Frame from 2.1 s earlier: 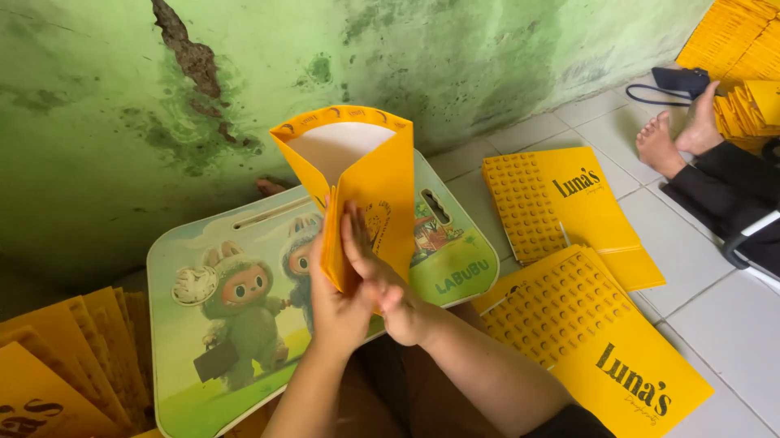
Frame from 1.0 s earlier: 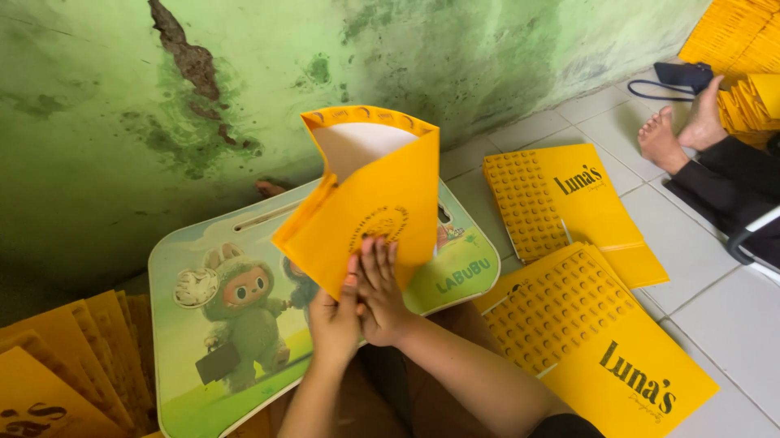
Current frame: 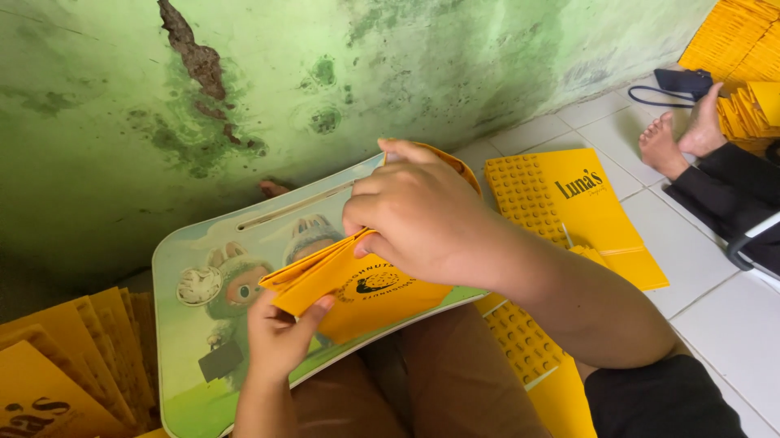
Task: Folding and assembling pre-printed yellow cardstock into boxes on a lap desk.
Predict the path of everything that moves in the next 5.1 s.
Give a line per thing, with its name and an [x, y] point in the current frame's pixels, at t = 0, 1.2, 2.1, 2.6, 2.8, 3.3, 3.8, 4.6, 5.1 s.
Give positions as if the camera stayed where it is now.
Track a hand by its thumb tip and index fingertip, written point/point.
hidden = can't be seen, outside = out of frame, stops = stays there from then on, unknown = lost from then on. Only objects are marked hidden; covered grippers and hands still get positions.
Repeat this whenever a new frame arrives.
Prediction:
yellow Luna's Doughnuts cardstock box: [372, 270] [376, 269] [375, 268] [350, 239] [369, 228] [366, 247] [377, 221] [367, 260] [364, 259]
left hand: [325, 306]/[312, 283] [273, 263]/[274, 250] [264, 251]/[274, 229] [379, 324]/[292, 234] [362, 286]/[332, 229] [320, 277]/[326, 273] [404, 306]/[387, 270] [347, 235]/[288, 188] [342, 211]/[343, 192]
right hand: [363, 243]/[365, 236] [463, 279]/[418, 217] [461, 276]/[404, 161] [394, 246]/[418, 208] [382, 230]/[424, 205] [398, 270]/[402, 206] [392, 261]/[414, 227] [409, 256]/[411, 244] [400, 262]/[409, 216]

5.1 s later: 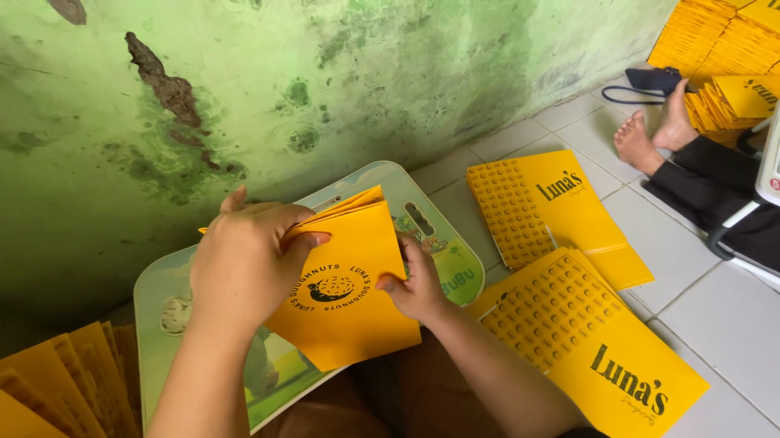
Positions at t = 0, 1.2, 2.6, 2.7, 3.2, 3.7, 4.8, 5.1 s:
yellow Luna's Doughnuts cardstock box: [335, 286] [343, 298] [347, 292] [349, 289] [348, 309] [366, 341] stops
left hand: [307, 240]/[306, 221] [308, 249]/[319, 246] [298, 270]/[267, 243] [315, 288]/[289, 268] [306, 301]/[270, 291] [339, 301]/[304, 284] [329, 292]/[294, 281] [330, 293]/[295, 281]
right hand: [374, 285]/[383, 236] [396, 218]/[389, 218] [418, 216]/[410, 214] [382, 247]/[397, 212] [369, 257]/[395, 216] [373, 308]/[366, 302] [357, 303]/[358, 266] [353, 302]/[364, 254]

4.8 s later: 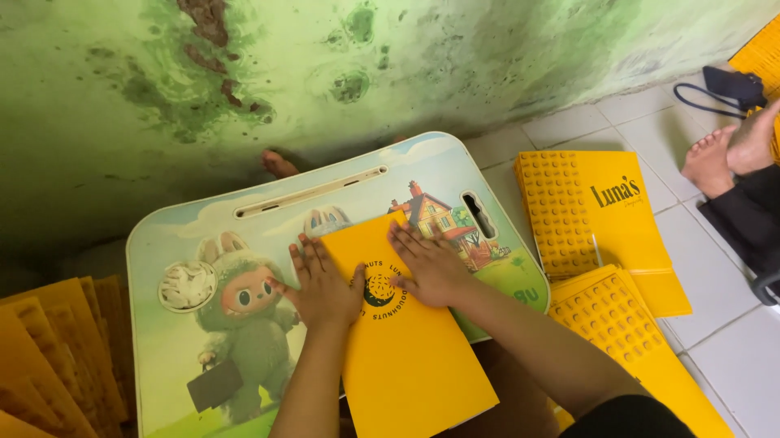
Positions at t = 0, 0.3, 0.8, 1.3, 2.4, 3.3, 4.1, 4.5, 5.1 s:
yellow Luna's Doughnuts cardstock box: [397, 328] [397, 327] [400, 327] [391, 320] [392, 323] [392, 321] [394, 317] [392, 317] [386, 292]
left hand: [356, 262]/[314, 242] [357, 264]/[316, 242] [356, 264]/[318, 238] [326, 324]/[342, 312] [335, 331]/[332, 318] [336, 332]/[331, 319] [328, 326]/[338, 319] [318, 314]/[321, 311] [326, 296]/[313, 290]
right hand: [389, 282]/[391, 237] [385, 281]/[400, 225] [403, 270]/[398, 237] [442, 287]/[419, 276] [437, 293]/[429, 285] [439, 293]/[429, 287] [439, 286]/[426, 285] [430, 282]/[431, 287] [433, 267]/[431, 267]

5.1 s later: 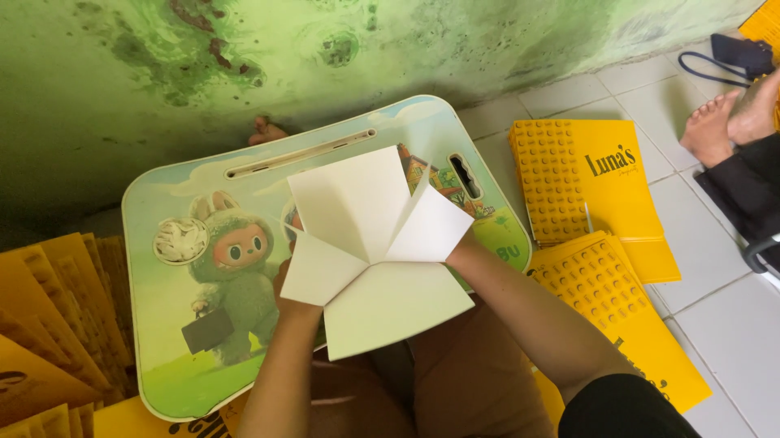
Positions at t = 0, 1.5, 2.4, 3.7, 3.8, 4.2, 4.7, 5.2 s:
yellow Luna's Doughnuts cardstock box: [378, 259] [383, 260] [376, 283] [374, 283] [374, 287] [377, 275] [375, 276] [370, 286]
left hand: [320, 261]/[307, 256] [327, 281]/[326, 243] [322, 322]/[321, 316] [318, 285]/[321, 278] [318, 287]/[321, 283] [314, 284]/[318, 269] [422, 307]/[384, 264] [387, 314]/[350, 274]
right hand: [425, 235]/[424, 236] [397, 204]/[396, 193] [436, 281]/[423, 277] [372, 426]/[333, 380] [381, 323]/[345, 287] [375, 301]/[351, 266] [385, 294]/[366, 260] [378, 299]/[365, 260]

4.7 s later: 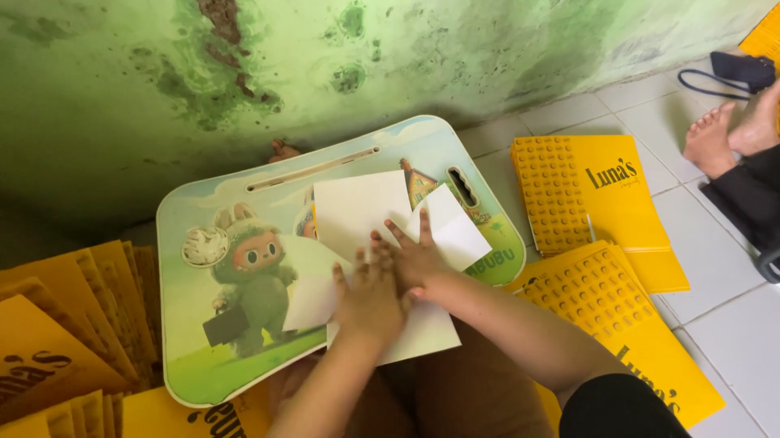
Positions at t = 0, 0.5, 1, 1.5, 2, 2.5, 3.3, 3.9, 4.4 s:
yellow Luna's Doughnuts cardstock box: [378, 268] [373, 277] [371, 271] [367, 268] [368, 268] [365, 268] [362, 265] stops
left hand: [417, 292]/[385, 256] [388, 302]/[356, 267] [389, 297]/[347, 267] [389, 299]/[352, 264] [386, 303]/[360, 267] [375, 333]/[342, 296] [411, 292]/[385, 257] stops
right hand: [387, 286]/[371, 256] [379, 288]/[370, 255] [359, 260]/[380, 204] [350, 249]/[388, 195] [316, 237]/[366, 185] [313, 236]/[367, 184] [391, 218]/[383, 204] [420, 296]/[416, 269] [430, 276]/[434, 269]

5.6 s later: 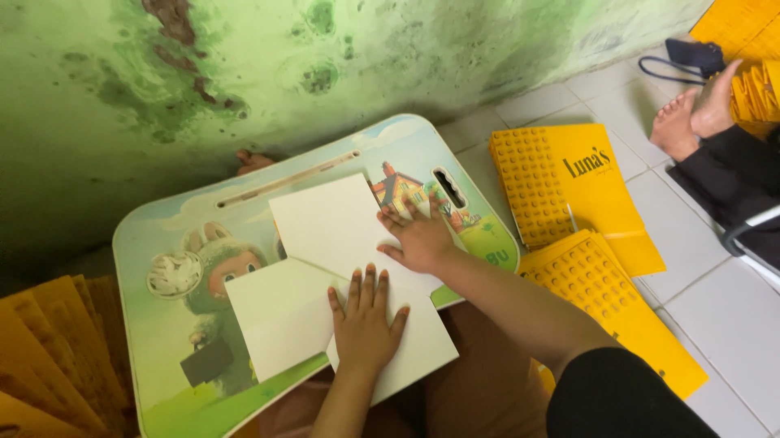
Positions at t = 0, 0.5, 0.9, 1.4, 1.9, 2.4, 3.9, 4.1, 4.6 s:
left hand: [405, 309]/[379, 273] [413, 293]/[387, 264] [421, 290]/[402, 258] [373, 289]/[384, 285] [404, 261]/[399, 235] [407, 254]/[392, 225] [404, 247]/[387, 224] [402, 248]/[385, 223] [391, 264]/[375, 236]
right hand: [381, 248]/[383, 214] [429, 245]/[448, 203] [432, 283]/[441, 242] [400, 305]/[384, 278] [394, 321]/[392, 304] [429, 262]/[416, 256] [416, 341]/[421, 288] [415, 341]/[422, 293] [390, 288]/[398, 251]

